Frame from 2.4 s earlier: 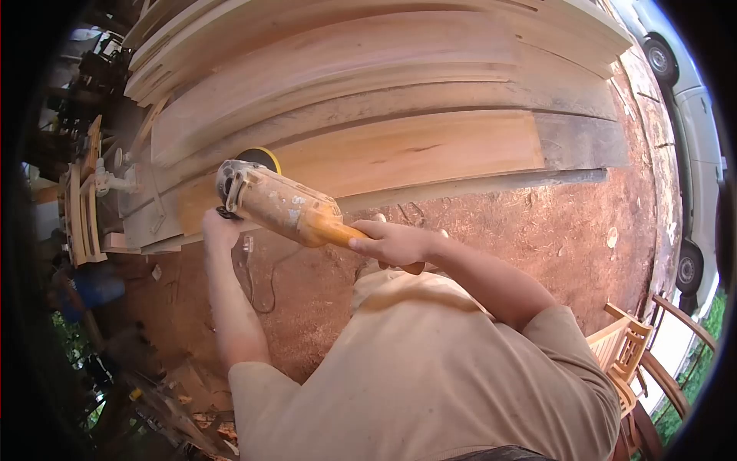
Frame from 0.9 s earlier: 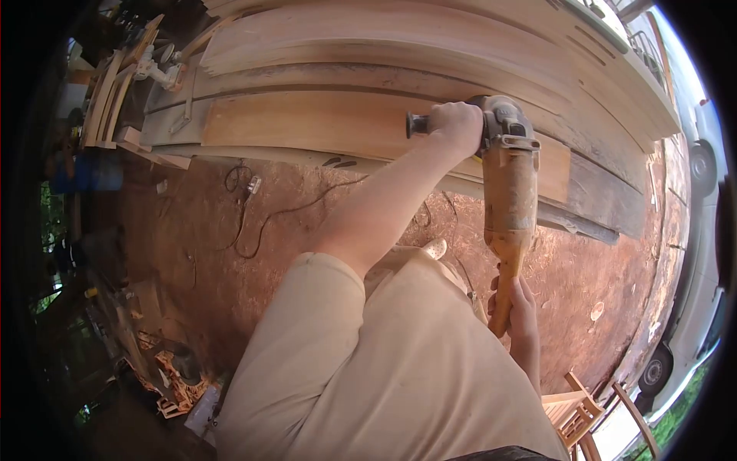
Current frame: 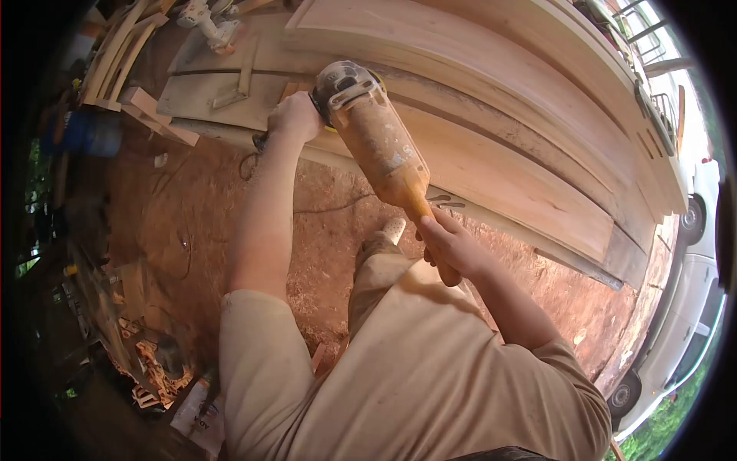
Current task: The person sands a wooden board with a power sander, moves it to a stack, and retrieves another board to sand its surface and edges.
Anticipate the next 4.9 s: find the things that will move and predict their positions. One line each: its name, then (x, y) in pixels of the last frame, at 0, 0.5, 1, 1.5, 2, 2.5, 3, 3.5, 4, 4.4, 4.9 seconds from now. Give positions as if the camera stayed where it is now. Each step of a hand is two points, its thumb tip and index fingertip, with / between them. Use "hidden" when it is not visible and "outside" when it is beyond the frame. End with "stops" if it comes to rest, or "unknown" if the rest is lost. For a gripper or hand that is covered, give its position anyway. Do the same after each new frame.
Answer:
yellow power disc sander: (382, 148) (332, 136) (427, 167) (558, 243) (596, 275) (594, 289) (556, 263) (473, 204) (354, 154) (387, 185) (485, 245)
left hand: (317, 109)/(307, 107) (279, 110)/(271, 108) (358, 126)/(354, 122) (539, 189)/(534, 182) (598, 222)/(592, 215) (598, 230)/(593, 223) (545, 203)/(540, 195) (425, 149)/(421, 145) (292, 138)/(293, 127) (319, 161)/(318, 153) (439, 204)/(429, 197)
right hand: (423, 214)/(415, 220) (382, 192)/(379, 196) (488, 246)/(471, 243) (559, 317)/(547, 307) (581, 329)/(570, 325) (574, 336)/(563, 330) (534, 330)/(524, 325) (487, 288)/(474, 281) (397, 228)/(394, 232) (435, 255)/(429, 252) (515, 312)/(505, 302)

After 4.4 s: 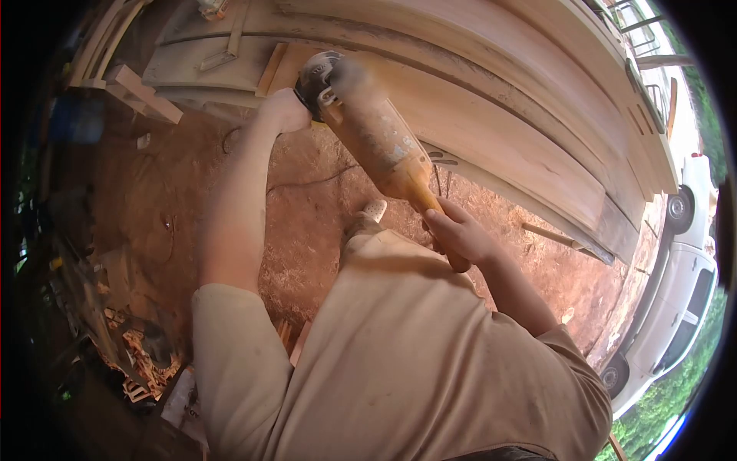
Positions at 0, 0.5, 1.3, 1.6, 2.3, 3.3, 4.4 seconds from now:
yellow power disc sander: (375, 138) (477, 203) (553, 257) (576, 271) (551, 254) (368, 141) (447, 187)
left hand: (305, 118)/(304, 111) (429, 159)/(418, 153) (544, 198)/(542, 191) (573, 215)/(572, 208) (548, 194)/(542, 185) (299, 119)/(292, 111) (384, 149)/(370, 146)
right hand: (427, 208)/(419, 208) (512, 275)/(499, 266) (542, 323)/(529, 312) (560, 323)/(547, 317) (531, 316)/(520, 309) (422, 210)/(415, 211) (492, 260)/(480, 249)

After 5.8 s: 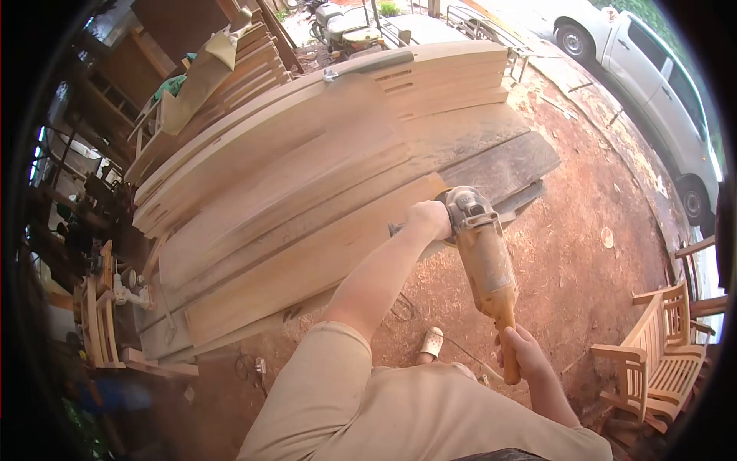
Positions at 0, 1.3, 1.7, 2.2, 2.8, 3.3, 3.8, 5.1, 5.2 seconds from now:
yellow power disc sander: (486, 263) (235, 325) (218, 339) (248, 337) (377, 295) (471, 254) (428, 255) (217, 330) (213, 331)
left hand: (443, 224)/(437, 219) (210, 326)/(210, 326) (197, 343)/(196, 342) (224, 341)/(223, 341) (323, 284)/(319, 284) (423, 220)/(416, 215) (373, 450)/(366, 443) (193, 332)/(191, 330) (189, 328)/(189, 328)
right hand: (507, 327)/(498, 325) (267, 349)/(277, 355) (231, 358)/(250, 362) (272, 365)/(290, 364) (420, 341)/(423, 346) (495, 307)/(489, 316) (458, 298)/(455, 308) (238, 352)/(253, 358) (236, 353)/(250, 358)

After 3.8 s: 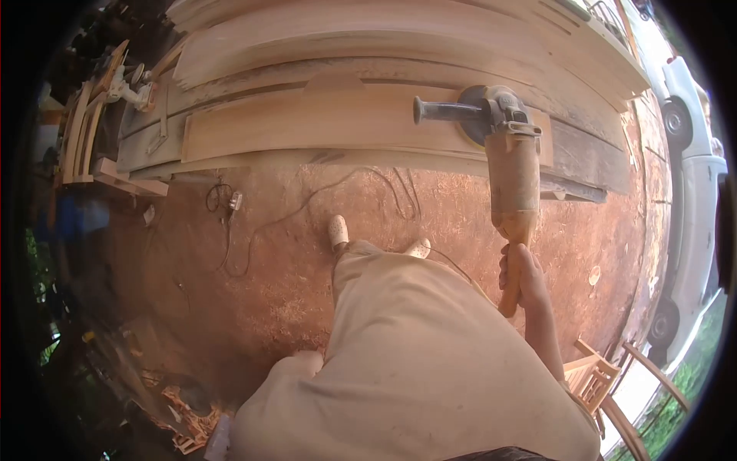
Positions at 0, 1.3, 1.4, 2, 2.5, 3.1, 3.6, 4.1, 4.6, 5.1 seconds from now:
yellow power disc sander: (514, 182) (223, 147) (216, 147) (347, 147) (496, 168) (547, 175) (415, 150) (241, 143) (207, 149) (263, 144)
left hand: (319, 338)/(316, 328) (189, 144)/(186, 141) (186, 138)/(185, 139) (301, 114)/(295, 112) (466, 108)/(456, 99) (529, 112)/(523, 106) (360, 99)/(359, 98) (207, 125)/(205, 125) (182, 136)/(178, 135) (225, 128)/(220, 129)
right hand: (519, 240)/(506, 247) (243, 182)/(257, 195) (238, 183)/(253, 195) (378, 214)/(379, 227) (498, 238)/(482, 246) (539, 233)/(521, 237) (437, 222)/(423, 228) (266, 191)/(271, 197) (219, 184)/(231, 186) (296, 197)/(297, 201)

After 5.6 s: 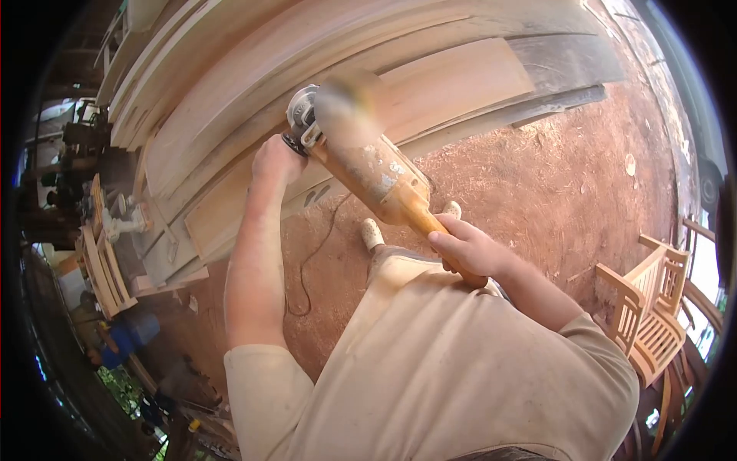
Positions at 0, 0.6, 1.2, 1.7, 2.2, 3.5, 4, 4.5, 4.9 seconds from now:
yellow power disc sander: (363, 169) (497, 111) (516, 127) (359, 171) (229, 245) (526, 153) (537, 182) (361, 228) (270, 250)
left hand: (300, 149)/(293, 146) (430, 69)/(415, 59) (474, 54)/(467, 49) (297, 147)/(294, 142) (203, 248)/(202, 245) (471, 101)/(454, 92) (486, 127)/(475, 118) (299, 215)/(294, 213) (233, 254)/(232, 251)
right hand: (429, 231)/(422, 226) (535, 193)/(517, 197) (513, 207)/(495, 205) (412, 246)/(404, 239) (261, 278)/(276, 275) (551, 239)/(536, 236) (557, 259)/(540, 256) (425, 289)/(420, 273) (316, 285)/(324, 276)

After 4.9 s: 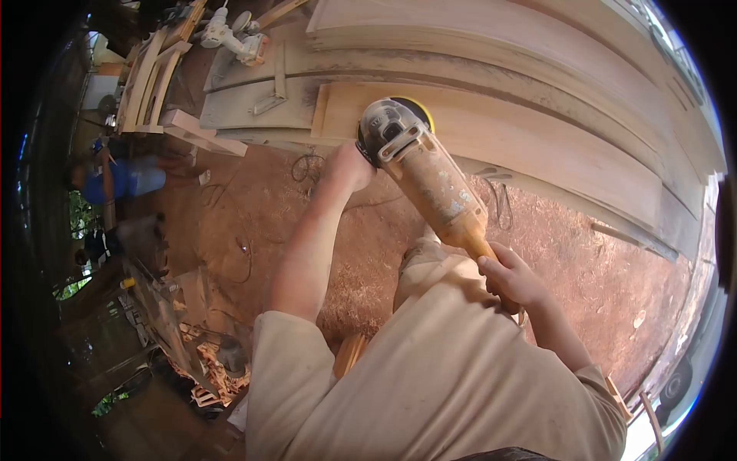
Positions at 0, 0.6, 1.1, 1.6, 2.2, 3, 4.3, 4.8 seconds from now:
yellow power disc sander: (433, 188) (398, 181) (513, 239) (567, 261) (623, 280) (610, 269) (445, 179) (596, 255)
left hand: (369, 159)/(364, 154) (343, 164)/(339, 158) (462, 200)/(451, 194) (531, 217)/(520, 207) (613, 225)/(606, 214) (594, 212)/(588, 206) (378, 147)/(374, 141) (584, 193)/(576, 182)
right hand: (480, 257)/(473, 250) (456, 248)/(455, 245) (546, 311)/(535, 299) (581, 332)/(568, 320) (611, 342)/(598, 337) (596, 335)/(583, 324) (495, 256)/(489, 258) (583, 326)/(571, 317)

